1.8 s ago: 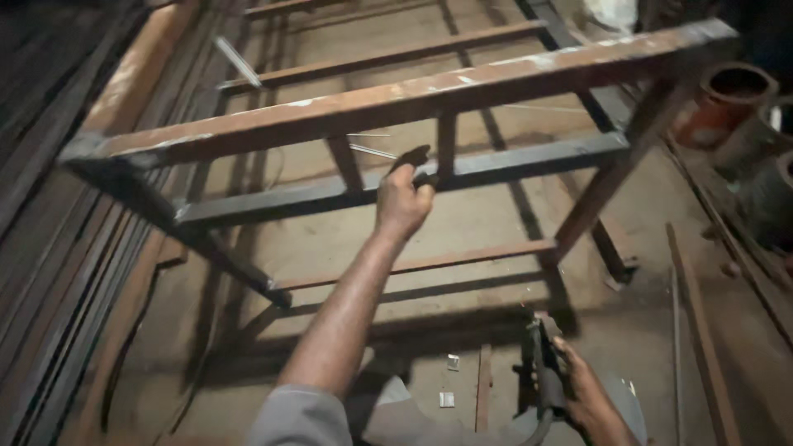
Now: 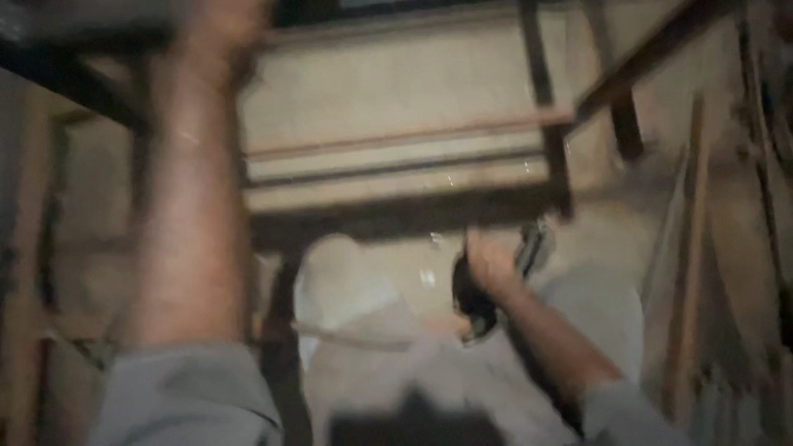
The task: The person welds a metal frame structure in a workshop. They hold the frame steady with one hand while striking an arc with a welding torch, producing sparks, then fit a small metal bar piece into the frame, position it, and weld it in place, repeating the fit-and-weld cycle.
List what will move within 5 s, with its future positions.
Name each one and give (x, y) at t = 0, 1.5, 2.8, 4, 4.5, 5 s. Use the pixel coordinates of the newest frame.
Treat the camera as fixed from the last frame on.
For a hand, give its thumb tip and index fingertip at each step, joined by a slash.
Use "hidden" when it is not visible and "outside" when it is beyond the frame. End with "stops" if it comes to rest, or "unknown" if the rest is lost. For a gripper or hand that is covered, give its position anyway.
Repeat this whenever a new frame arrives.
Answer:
rusty metal bar with a nut: hidden (420, 76) (392, 168) (463, 238) (457, 104) (419, 33)
right hand: (470, 251)/(488, 216) (432, 90)/(426, 63) (420, 208)/(424, 152) (462, 245)/(464, 221) (460, 176)/(473, 136) (440, 54)/(432, 34)

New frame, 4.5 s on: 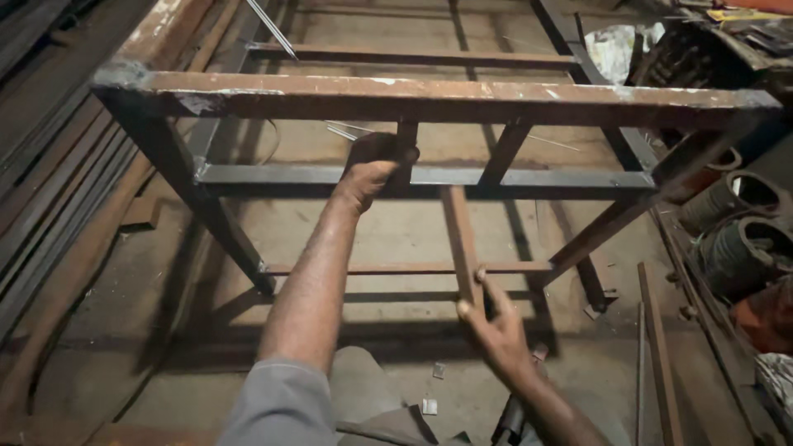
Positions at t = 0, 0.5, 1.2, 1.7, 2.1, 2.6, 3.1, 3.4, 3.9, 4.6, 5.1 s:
rusty metal bar with a nut: (463, 251) (444, 203) (437, 209) (429, 206) (423, 215) (434, 201) (457, 197) (414, 209) (418, 208) (461, 189) (450, 193)
left hand: (411, 160)/(412, 155) (406, 154)/(411, 134) (406, 158)/(410, 139) (404, 155)/(404, 140) (401, 154)/(403, 141) (406, 156)/(406, 144) (405, 153)/(406, 146) (406, 155)/(405, 150) (401, 154)/(403, 148) (397, 153)/(399, 147) (400, 151)/(400, 142)
right hand: (463, 308)/(473, 278) (455, 217)/(447, 203) (456, 216)/(449, 203) (434, 219)/(430, 208) (438, 226)/(437, 213) (432, 227)/(430, 214) (428, 218)/(429, 211) (425, 221)/(428, 211) (419, 231)/(419, 219) (447, 212)/(452, 188) (433, 210)/(428, 208)

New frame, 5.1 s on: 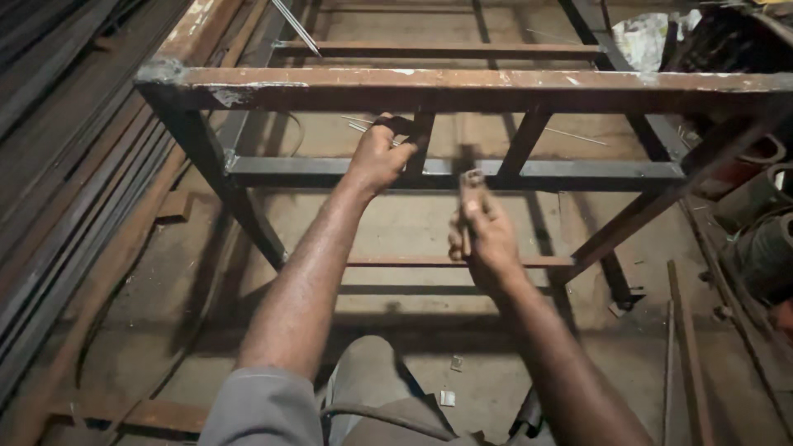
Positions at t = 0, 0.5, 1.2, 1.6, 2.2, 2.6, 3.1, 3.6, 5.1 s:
rusty metal bar with a nut: (470, 186) (464, 188) (464, 187) (436, 196) (423, 199) (463, 190) (418, 199) (384, 213) (515, 400)
short rusty square tube: (420, 142) (418, 142) (415, 141) (414, 141) (414, 140) (410, 142) (408, 141) (393, 139) (443, 285)
left hand: (420, 144)/(420, 135) (412, 146)/(414, 135) (409, 145)/(411, 142) (408, 145)/(410, 138) (406, 146)/(408, 139) (404, 147)/(406, 138) (402, 148)/(404, 140) (390, 149)/(390, 143) (434, 263)/(442, 267)
right hand: (452, 203)/(448, 201) (445, 210)/(444, 196) (443, 210)/(438, 202) (432, 214)/(429, 204) (436, 208)/(432, 205) (432, 210)/(425, 199) (424, 213)/(426, 194) (400, 229)/(399, 214) (457, 261)/(445, 260)

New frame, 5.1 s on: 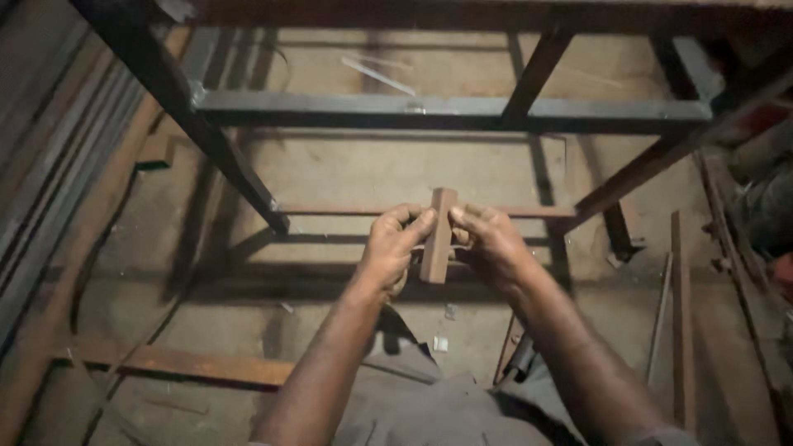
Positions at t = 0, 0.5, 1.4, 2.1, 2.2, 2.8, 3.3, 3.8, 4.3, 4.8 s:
short rusty square tube: (439, 235) (435, 244) (449, 246) (427, 251) (428, 253) (423, 254) (418, 251) (412, 252) (414, 253) (426, 209)
left hand: (429, 213)/(438, 217) (435, 225)/(433, 228) (418, 266)/(425, 237) (428, 266)/(422, 248) (427, 267)/(424, 253) (416, 266)/(409, 246) (412, 249)/(412, 237) (387, 247)/(404, 240) (399, 253)/(403, 247) (408, 203)/(410, 194)
right hand: (454, 211)/(442, 210) (450, 232)/(436, 225) (455, 262)/(439, 230) (444, 267)/(430, 234) (446, 268)/(430, 234) (444, 269)/(427, 236) (436, 270)/(424, 234) (439, 274)/(428, 235) (433, 271)/(428, 240) (424, 229)/(424, 196)

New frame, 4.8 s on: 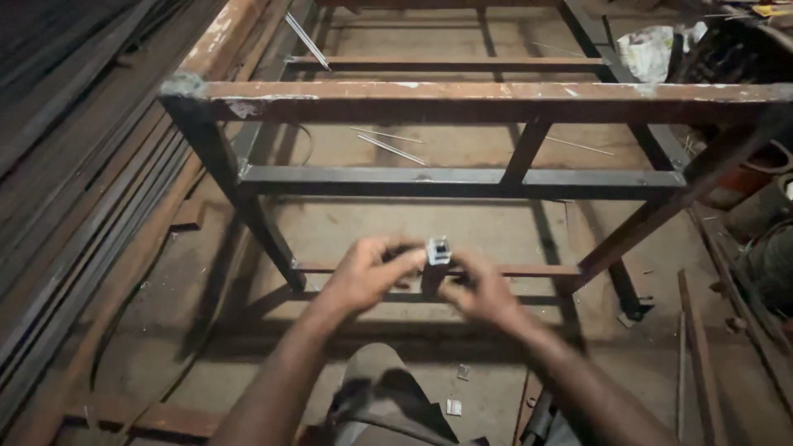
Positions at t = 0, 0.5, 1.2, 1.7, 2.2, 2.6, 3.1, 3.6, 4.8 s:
short rusty square tube: (436, 266) (454, 162) (457, 159) (453, 161) (450, 159) stops
left hand: (419, 261)/(421, 252) (416, 168)/(426, 149) (416, 177)/(426, 157) (434, 190)/(435, 167) (426, 190)/(429, 170) (428, 188)/(432, 169) (419, 169)/(424, 152) (444, 166)/(445, 148) (442, 168)/(443, 147)
right hand: (435, 286)/(434, 255) (452, 177)/(447, 156) (465, 180)/(462, 169) (456, 182)/(454, 172) (453, 182)/(447, 172) (450, 178)/(445, 158) (449, 175)/(445, 153) (459, 189)/(452, 159) (457, 194)/(454, 173)

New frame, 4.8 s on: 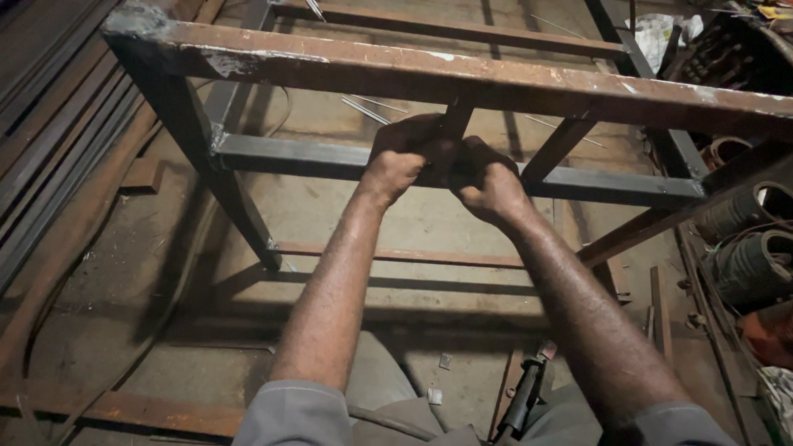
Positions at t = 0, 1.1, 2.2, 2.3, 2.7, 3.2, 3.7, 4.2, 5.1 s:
short rusty square tube: (449, 139) (448, 133) (459, 277) (456, 279) (448, 302) (438, 311) (433, 296) (446, 275) (445, 142)
left hand: (442, 150)/(445, 126) (440, 153)/(445, 136) (417, 300)/(421, 289) (409, 303)/(415, 288) (432, 318)/(425, 290) (426, 311)/(431, 292) (409, 280)/(407, 262) (410, 293)/(406, 282) (425, 154)/(431, 132)
right hand: (455, 180)/(453, 155) (445, 180)/(445, 158) (449, 294)/(437, 293) (435, 304)/(432, 294) (434, 322)/(436, 294) (429, 345)/(436, 320) (457, 331)/(449, 301) (470, 293)/(478, 262) (447, 154)/(449, 131)

